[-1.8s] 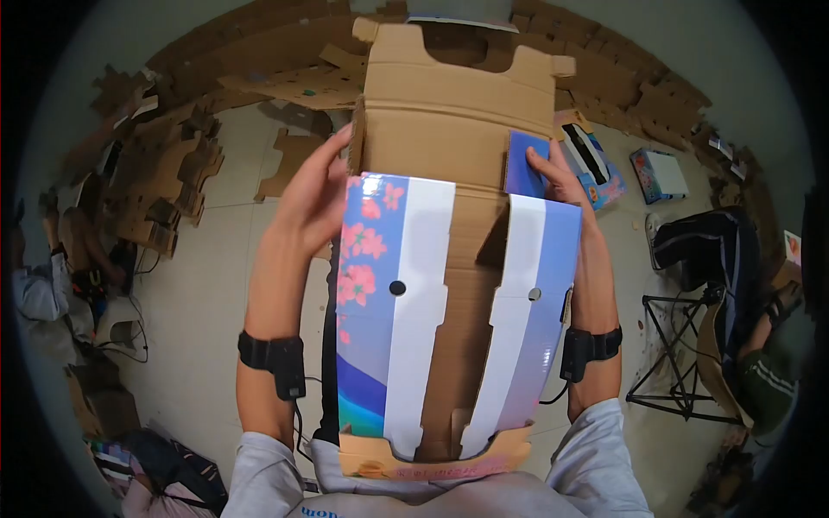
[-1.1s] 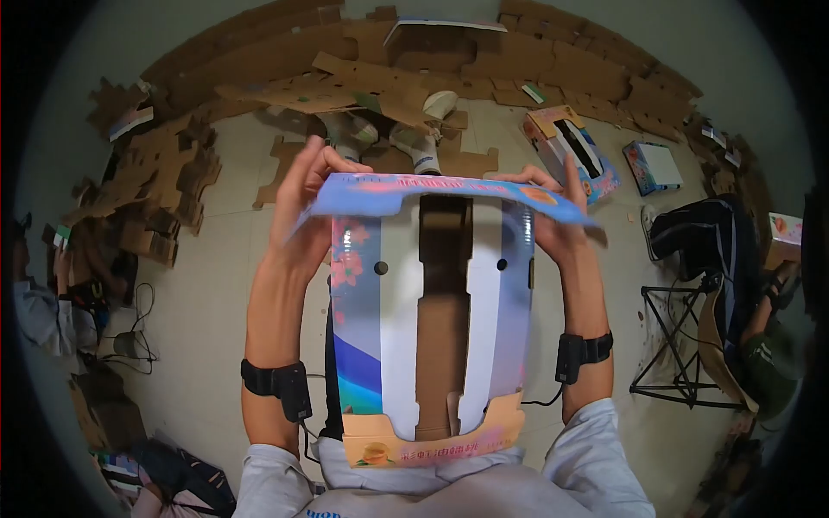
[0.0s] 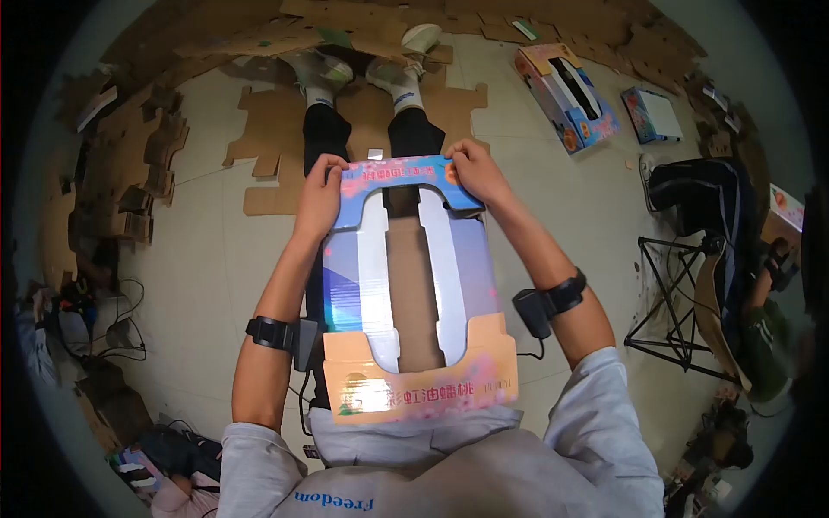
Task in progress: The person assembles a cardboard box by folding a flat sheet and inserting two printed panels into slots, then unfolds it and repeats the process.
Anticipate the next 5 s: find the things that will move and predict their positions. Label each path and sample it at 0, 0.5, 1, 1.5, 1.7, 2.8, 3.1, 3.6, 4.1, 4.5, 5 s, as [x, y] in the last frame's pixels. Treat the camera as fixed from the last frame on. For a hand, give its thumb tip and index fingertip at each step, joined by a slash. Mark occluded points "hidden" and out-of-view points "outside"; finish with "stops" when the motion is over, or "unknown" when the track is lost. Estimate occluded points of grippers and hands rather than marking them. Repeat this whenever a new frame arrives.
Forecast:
left hand: [338, 168]/[347, 169] [339, 174]/[347, 166] [344, 177]/[354, 171] [401, 200]/[411, 168] [458, 211]/[483, 190] [459, 203]/[484, 194] [465, 208]/[477, 195] [468, 218]/[480, 190] [347, 173]/[346, 147] [361, 185]/[353, 155] [390, 292]/[394, 265]
right hand: [450, 154]/[445, 156] [467, 165]/[474, 156] [472, 162]/[474, 162] [493, 205]/[484, 186] [484, 203]/[479, 183] [477, 211]/[472, 191] [488, 221]/[472, 214] [487, 198]/[481, 195] [469, 192]/[473, 191] [464, 191]/[476, 190] [440, 308]/[450, 248]

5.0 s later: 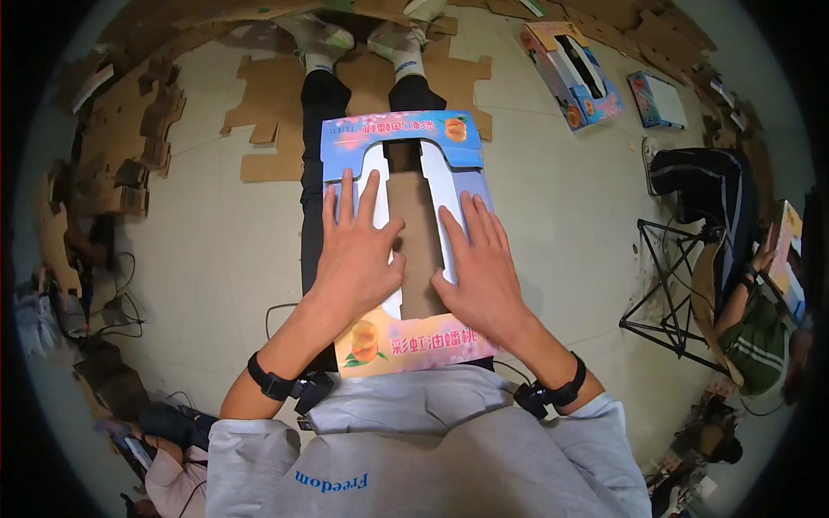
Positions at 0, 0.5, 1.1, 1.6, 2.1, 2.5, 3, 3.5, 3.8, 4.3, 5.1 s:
printed peach cardboard box: [412, 236] [413, 235] [416, 240] [604, 72] stops
printed peach cardboard box: [324, 1] [324, 1] [324, 1] [324, 1] [324, 1] outside [335, 187] [347, 169] [349, 167] [376, 209] [382, 199]
left hand: [390, 254]/[394, 227] [385, 248]/[387, 195] [320, 227]/[324, 201] [349, 247]/[356, 241] [344, 246]/[349, 241] [339, 243]/[346, 237] [344, 313]/[333, 295] [287, 288]/[252, 251] [295, 285]/[310, 251] [322, 336]/[329, 303] [346, 312]/[357, 284]
right hand: [440, 272]/[452, 211] [452, 239]/[470, 186] [482, 231]/[478, 217] [607, 136]/[597, 134] [399, 1]/[397, 15] outside [345, 476]/[346, 467] [433, 258]/[435, 220] [413, 248]/[417, 196] [524, 271]/[514, 242] [457, 267]/[452, 271]

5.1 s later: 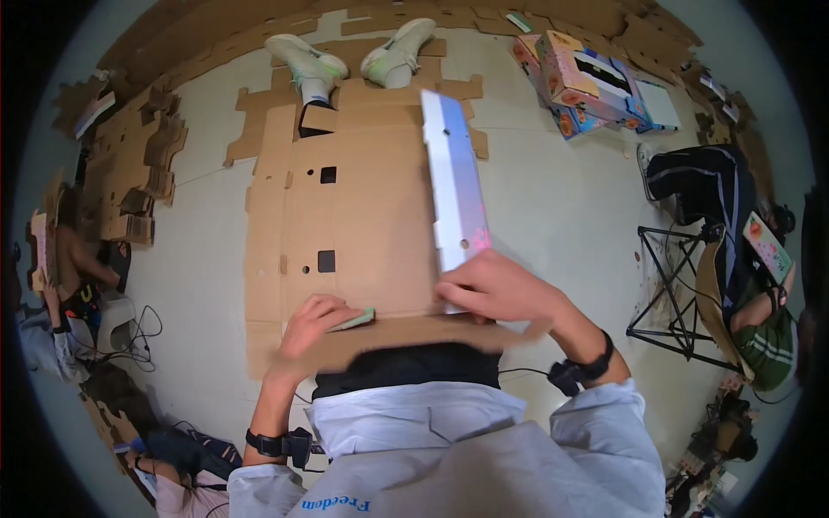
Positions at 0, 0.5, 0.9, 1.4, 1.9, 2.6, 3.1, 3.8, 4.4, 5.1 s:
printed peach cardboard box: [382, 227] [379, 212] [370, 226] [387, 253] [386, 250] [390, 242] [390, 242] [392, 242] [400, 248] [387, 262]
left hand: [350, 338]/[359, 311] [248, 332]/[238, 306] [255, 321]/[233, 304] [384, 382]/[383, 371] [338, 398]/[358, 369] [344, 332]/[314, 295] [320, 276]/[313, 255] [324, 292]/[323, 265] [313, 306]/[305, 291] [309, 281]/[284, 223]
right hand: [453, 291]/[449, 296] [446, 247]/[478, 204] [443, 272]/[466, 219] [454, 306]/[469, 249] [453, 275]/[461, 240] [509, 255]/[493, 240] [469, 256]/[477, 233] [471, 264]/[472, 241] [473, 307]/[487, 270] [494, 230]/[504, 212]

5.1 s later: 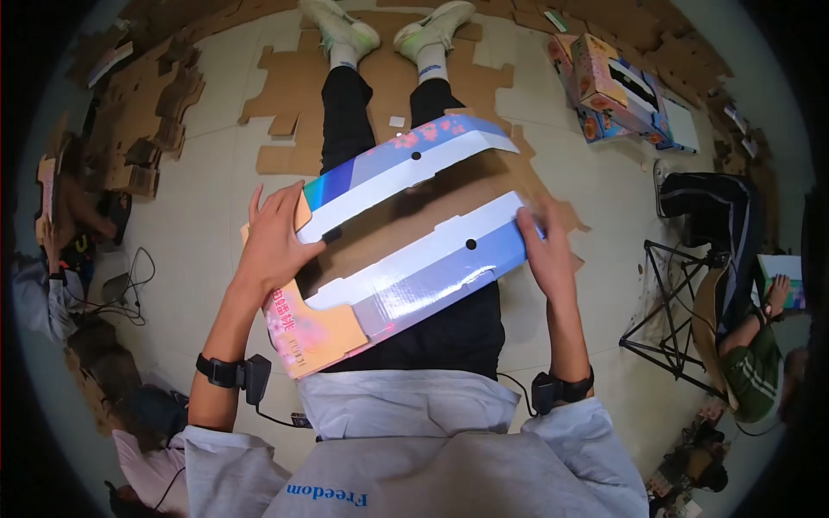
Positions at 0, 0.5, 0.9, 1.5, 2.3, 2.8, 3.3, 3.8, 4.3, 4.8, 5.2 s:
printed peach cardboard box: [402, 236] [397, 255] [373, 247] [396, 233] [407, 208] [416, 227] [428, 239] [443, 271] [424, 265] [413, 268] [416, 270]
left hand: [320, 245]/[301, 182] [310, 244]/[311, 177] [311, 230]/[336, 184] [309, 235]/[326, 190] [368, 103]/[369, 110] [473, 118]/[474, 127] [342, 229]/[347, 141] [391, 249]/[405, 177] [402, 240]/[413, 175] [405, 241]/[416, 179] [411, 241]/[423, 176]
right hand: [517, 217]/[528, 200] [491, 275]/[498, 250] [456, 174]/[432, 191] [538, 322]/[527, 302] [536, 211]/[523, 198] [518, 273]/[518, 250] [529, 308]/[532, 279] [527, 212]/[530, 168] [481, 192]/[481, 169] [468, 194]/[460, 173] [492, 353]/[483, 318]

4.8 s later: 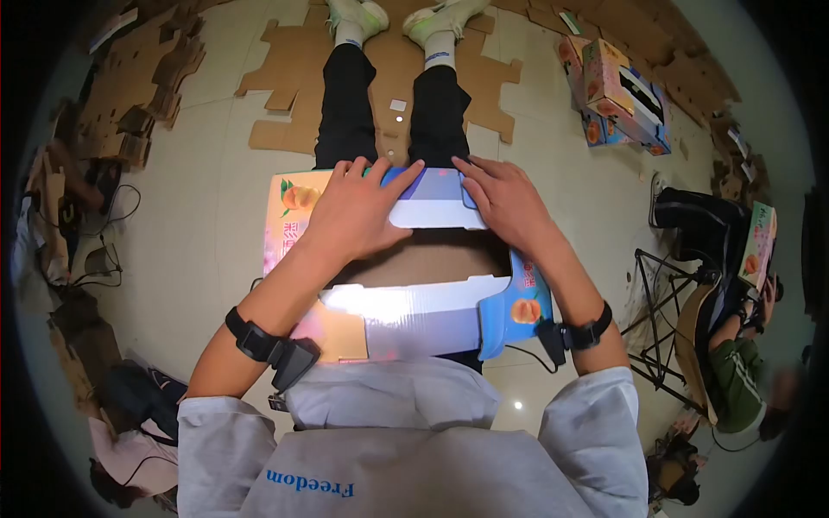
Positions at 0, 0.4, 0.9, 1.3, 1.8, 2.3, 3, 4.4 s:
printed peach cardboard box: [408, 259] [412, 263] [411, 264] [410, 264] [414, 248] [504, 180] [672, 87] [672, 87]
die-cut cardboard box sheet: [386, 88] [386, 88] [386, 88] [386, 88] [386, 88] [386, 88] [386, 88] [361, 76]
left hand: [400, 229]/[418, 166] [407, 230]/[426, 164] [407, 227]/[428, 163] [408, 227]/[425, 166] [418, 220]/[439, 162] [313, 183]/[325, 159] [231, 383]/[241, 376] [255, 318]/[261, 326]
right hand: [470, 186]/[463, 163] [484, 354]/[477, 316] [487, 357]/[497, 342] [455, 364]/[453, 303] [441, 300]/[461, 289] [539, 287]/[534, 223] [527, 252]/[521, 241] [420, 185]/[440, 172]

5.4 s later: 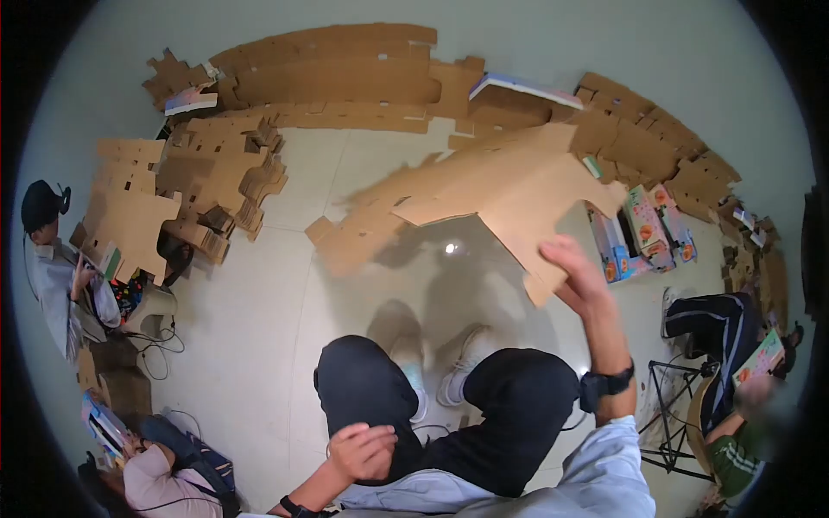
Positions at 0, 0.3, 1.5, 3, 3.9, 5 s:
die-cut cardboard box sheet: [466, 188] [480, 311] [429, 328] [485, 402] [455, 314] [464, 306]
left hand: [383, 447]/[384, 451] [376, 422]/[382, 407] [394, 405]/[403, 377] [402, 511]/[424, 486] [412, 462]/[425, 429] [280, 422]/[299, 395]
right hand: [538, 250]/[522, 249] [485, 470]/[485, 466] [494, 397]/[490, 376] outside/[561, 487] [463, 429]/[480, 429] [520, 390]/[560, 354]

